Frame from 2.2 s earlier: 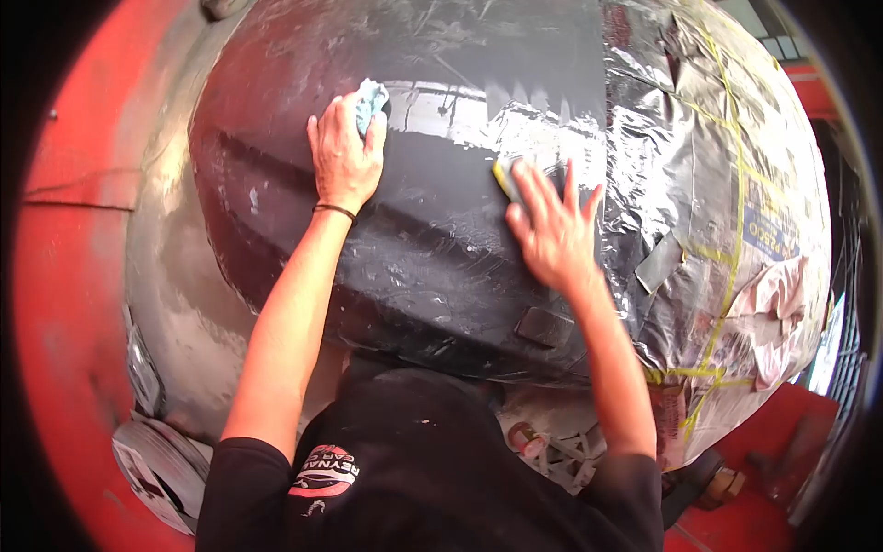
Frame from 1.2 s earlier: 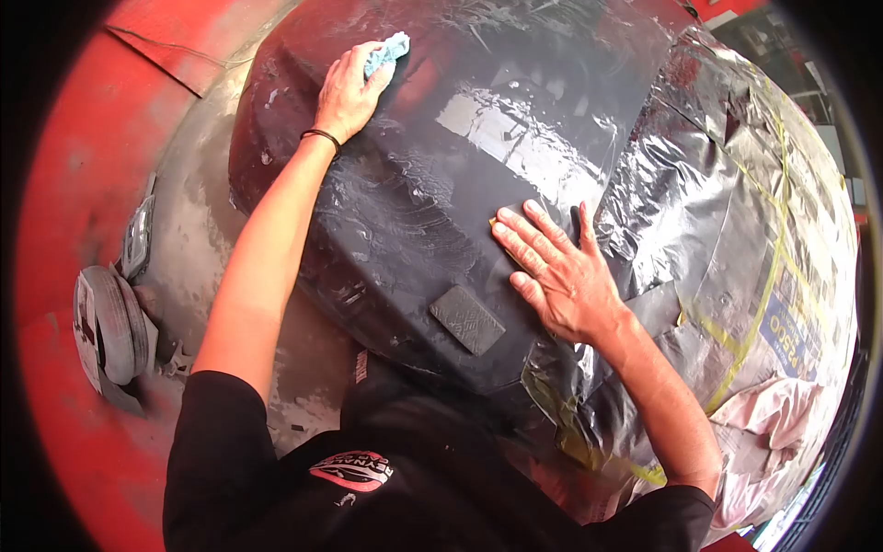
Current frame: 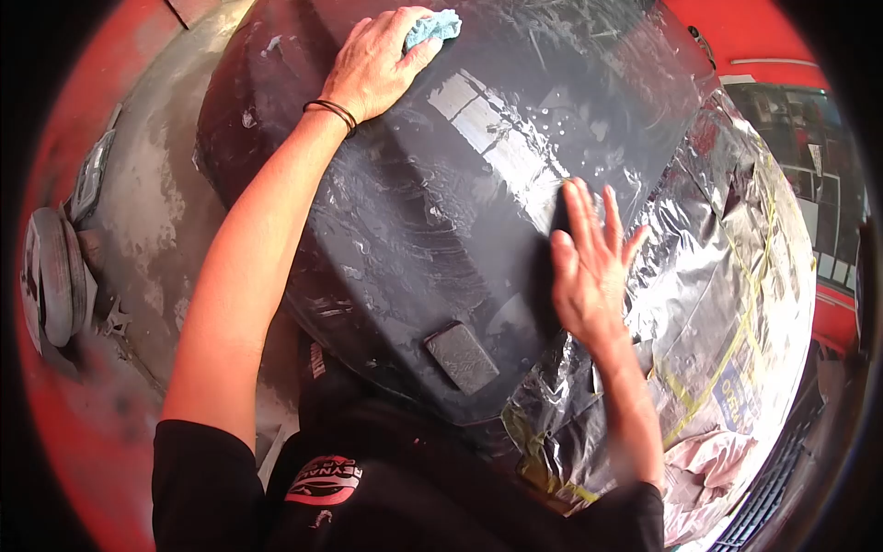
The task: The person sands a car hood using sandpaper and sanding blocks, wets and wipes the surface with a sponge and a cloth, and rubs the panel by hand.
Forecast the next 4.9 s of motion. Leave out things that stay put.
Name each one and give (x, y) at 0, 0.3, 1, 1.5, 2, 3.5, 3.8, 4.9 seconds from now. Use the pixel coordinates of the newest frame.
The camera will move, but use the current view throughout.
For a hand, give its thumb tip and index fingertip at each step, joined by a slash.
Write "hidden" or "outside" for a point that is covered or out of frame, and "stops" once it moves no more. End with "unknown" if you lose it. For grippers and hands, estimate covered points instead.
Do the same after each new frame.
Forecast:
yellow block wrapped in gray sandpaper: (566, 210) (551, 204) (562, 203) (512, 179) (587, 197) (558, 158) (476, 131) (560, 168)
left hand: (443, 34)/(449, 21) (435, 41)/(428, 12) (435, 43)/(427, 12) (434, 42)/(426, 14) (433, 41)/(425, 12) (440, 54)/(434, 20) stops
right hand: (561, 232)/(570, 185) (545, 231)/(559, 183) (553, 228)/(565, 181) (516, 224)/(510, 166) (593, 230)/(594, 182) (530, 189)/(585, 181) (456, 156)/(519, 152) (527, 168)/(579, 177)

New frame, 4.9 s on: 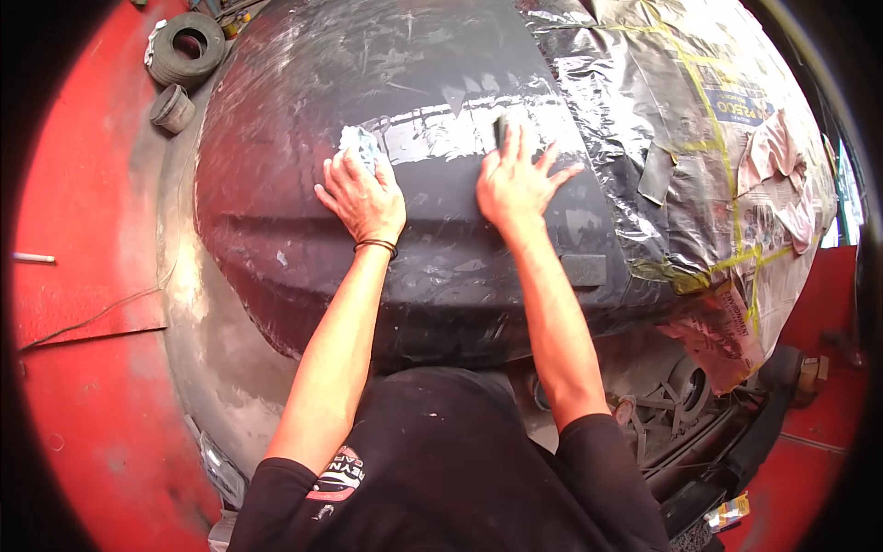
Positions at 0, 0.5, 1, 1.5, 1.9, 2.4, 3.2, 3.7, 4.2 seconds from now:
light blue cloth: (362, 146) (360, 146) (358, 147) (354, 170) stops
yellow block wrapped in gray sandpaper: (504, 134) (476, 153) (535, 144) (528, 282) (546, 236) (560, 196) (571, 188) hidden hidden
left hand: (382, 159)/(350, 145) (381, 159)/(351, 144) (381, 160)/(352, 144) (536, 284)/(544, 229) (532, 192)/(547, 161) (546, 233)/(567, 203) (568, 239)/(586, 208) (565, 152)/(566, 122) (561, 106)/(553, 79)
right hand: (492, 155)/(515, 124) (461, 182)/(481, 145) (528, 163)/(541, 136) (547, 291)/(528, 271) (662, 247)/(669, 229) (650, 256)/(665, 238) (642, 253)/(658, 232) stops

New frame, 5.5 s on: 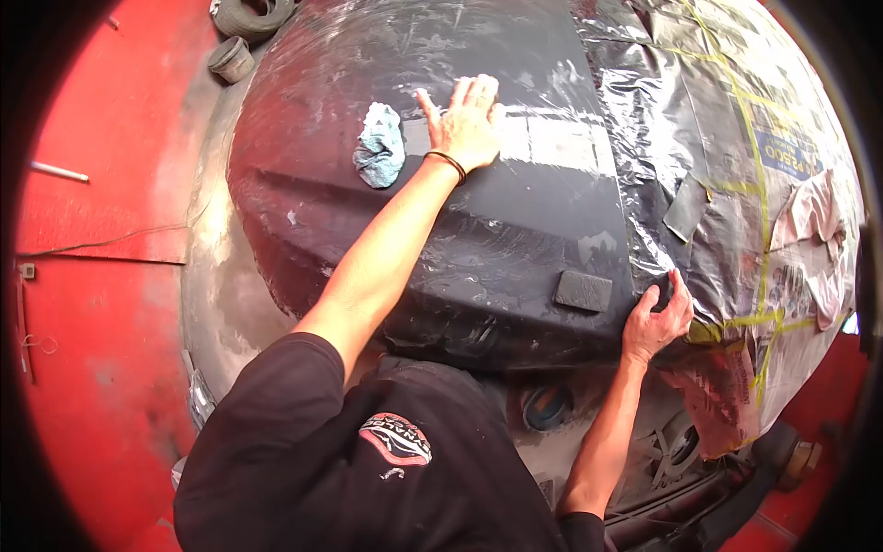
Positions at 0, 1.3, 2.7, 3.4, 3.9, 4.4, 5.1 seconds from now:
left hand: (501, 111)/(492, 80) (516, 165)/(540, 138) (555, 159)/(565, 126) (586, 129)/(587, 99) (610, 213)/(618, 180) (562, 198)/(565, 159) (539, 194)/(544, 153)

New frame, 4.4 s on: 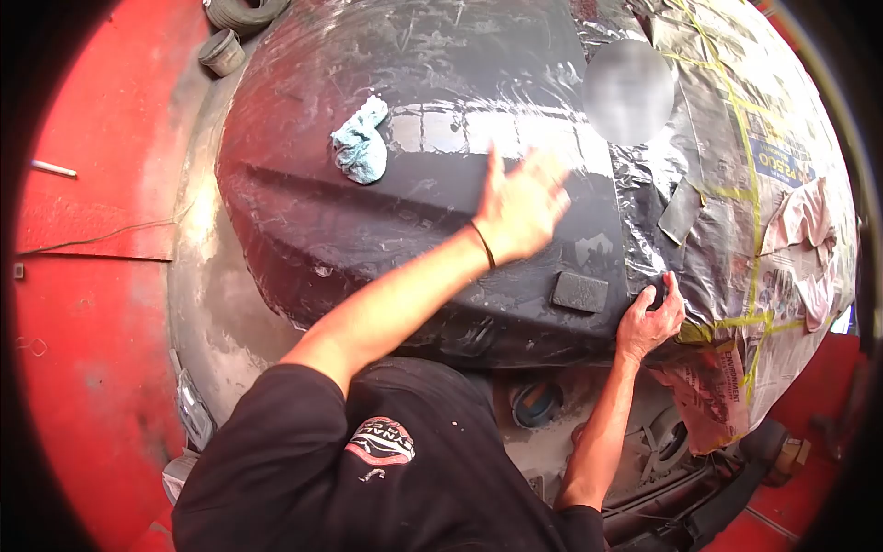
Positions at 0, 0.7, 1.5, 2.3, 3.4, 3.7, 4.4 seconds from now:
left hand: (561, 200)/(564, 162) (538, 196)/(544, 155) (526, 180)/(547, 145) (537, 146)/(541, 113) (532, 188)/(545, 150) (537, 171)/(556, 137) (497, 128)/(492, 92)

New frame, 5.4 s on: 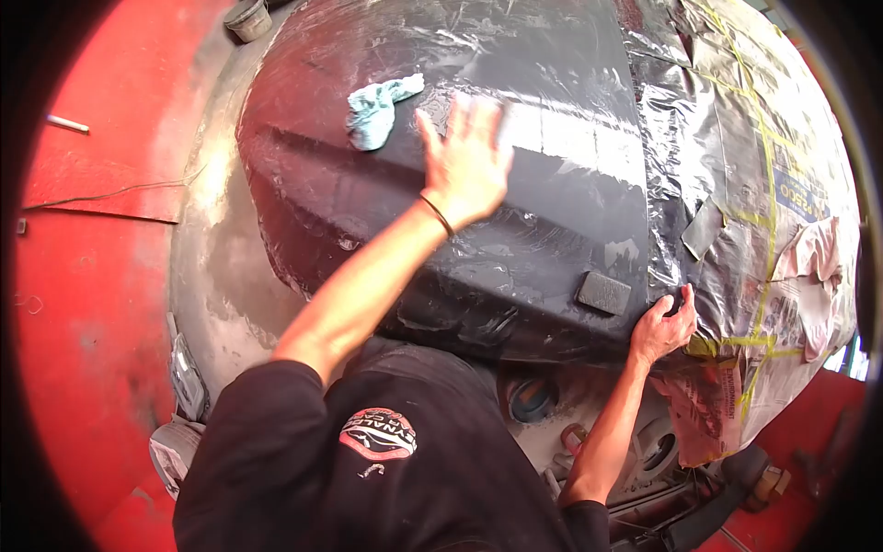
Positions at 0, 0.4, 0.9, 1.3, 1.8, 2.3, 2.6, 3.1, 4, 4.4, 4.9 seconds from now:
yellow block wrapped in gray sandpaper: (499, 121) (548, 117) (483, 117) (424, 123) hidden hidden hidden (468, 163) (429, 164) (579, 248) (434, 145)
left hand: (505, 145)/(496, 106) (549, 146)/(548, 108) (522, 210)/(518, 165) (420, 159)/(417, 112) (548, 214)/(558, 173) unknown
right hand: (670, 300)/(690, 286) (670, 300)/(690, 285) (671, 298)/(690, 285) (671, 298)/(690, 284) (670, 299)/(690, 286) (670, 299)/(690, 286) (670, 299)/(689, 285) (670, 298)/(690, 285) (671, 298)/(689, 285) (671, 297)/(689, 284) (637, 292)/(659, 271)

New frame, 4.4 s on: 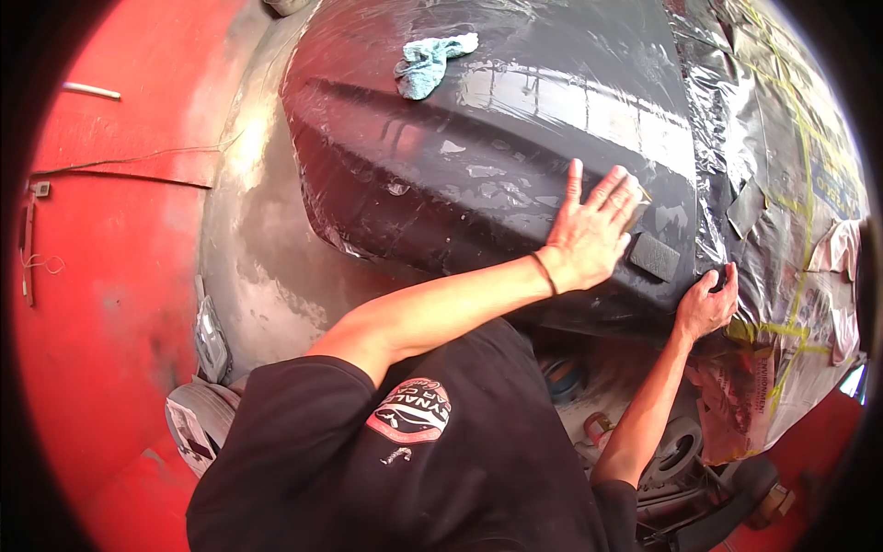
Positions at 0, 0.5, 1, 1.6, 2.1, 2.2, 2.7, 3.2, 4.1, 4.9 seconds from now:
light blue cloth: (426, 63) (426, 63) (466, 42) stops
yellow block wrapped in gray sandpaper: (632, 207) (494, 91) (452, 39) stops
black and green rectangular sponge: (654, 257) (654, 257) (660, 125) (614, 177) (639, 34) (625, 32) (619, 59) (528, 126) (657, 30) (655, 218)
left hand: (627, 238)/(636, 193) (485, 113)/(482, 76) (452, 47)/(439, 34) stops
right hand: (716, 272)/(733, 262) (687, 259)/(708, 240) (664, 131)/(672, 116) (624, 187)/(617, 166) (641, 35)/(640, 23) (628, 33)/(626, 20) (624, 66)/(619, 54) (544, 137)/(526, 111) (661, 32)/(653, 18) (661, 237)/(660, 211)

